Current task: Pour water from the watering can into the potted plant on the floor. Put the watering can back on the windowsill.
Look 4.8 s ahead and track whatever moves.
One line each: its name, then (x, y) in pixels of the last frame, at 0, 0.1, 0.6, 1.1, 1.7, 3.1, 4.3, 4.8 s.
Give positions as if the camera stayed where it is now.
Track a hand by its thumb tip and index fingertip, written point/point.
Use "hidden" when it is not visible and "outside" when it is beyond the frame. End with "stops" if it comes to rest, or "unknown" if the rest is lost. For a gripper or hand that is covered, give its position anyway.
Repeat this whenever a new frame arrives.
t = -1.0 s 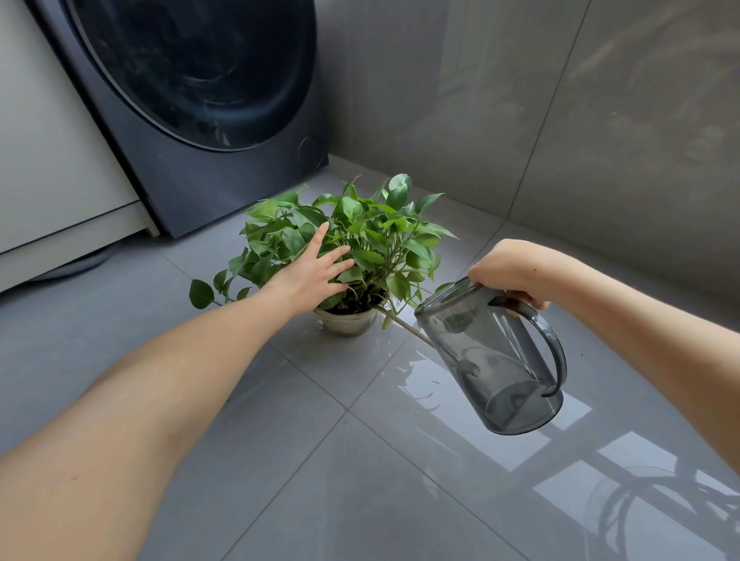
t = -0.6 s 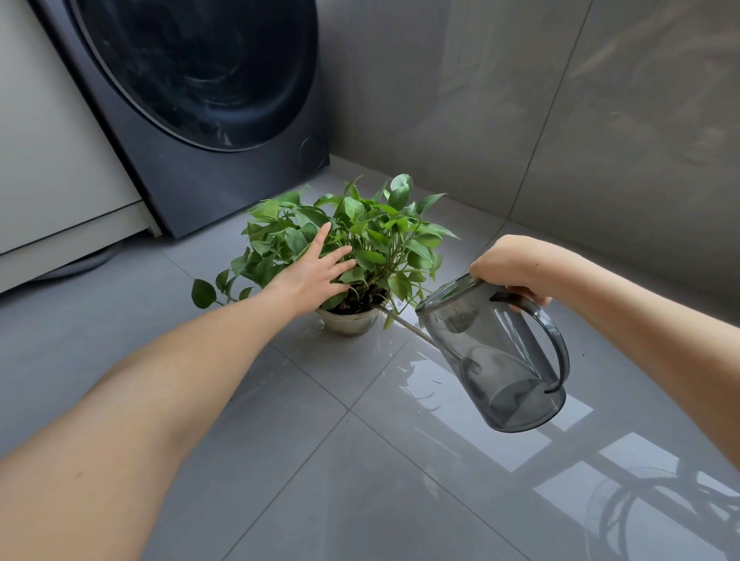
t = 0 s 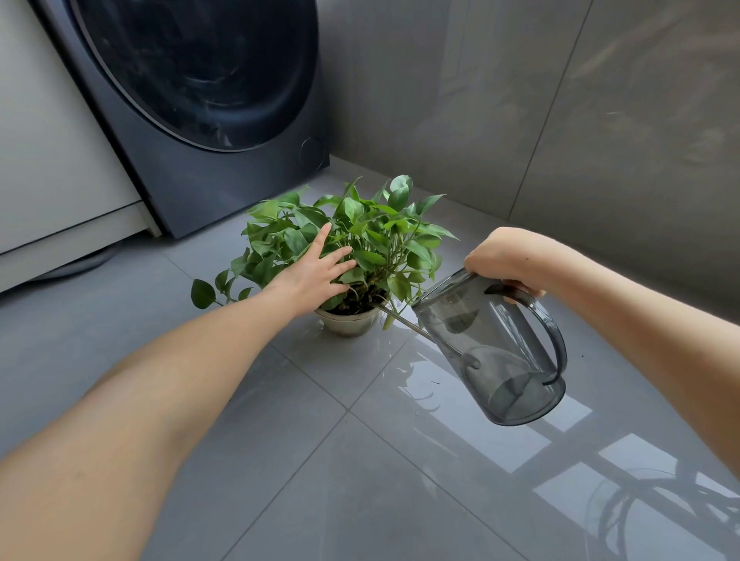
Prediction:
translucent gray watering can: (491, 347) (491, 347) (490, 347) (492, 346) (495, 352) (529, 364) outside outside
left hand: (319, 286)/(352, 279) (319, 286)/(352, 280) (320, 286)/(353, 280) (318, 285)/(351, 279) (317, 284)/(352, 281) (350, 204)/(354, 201) outside outside
right hand: (486, 261)/(496, 273) (485, 259)/(494, 274) (482, 259)/(492, 274) (486, 259)/(495, 274) (495, 276)/(503, 286) (555, 308)/(550, 324) outside unknown

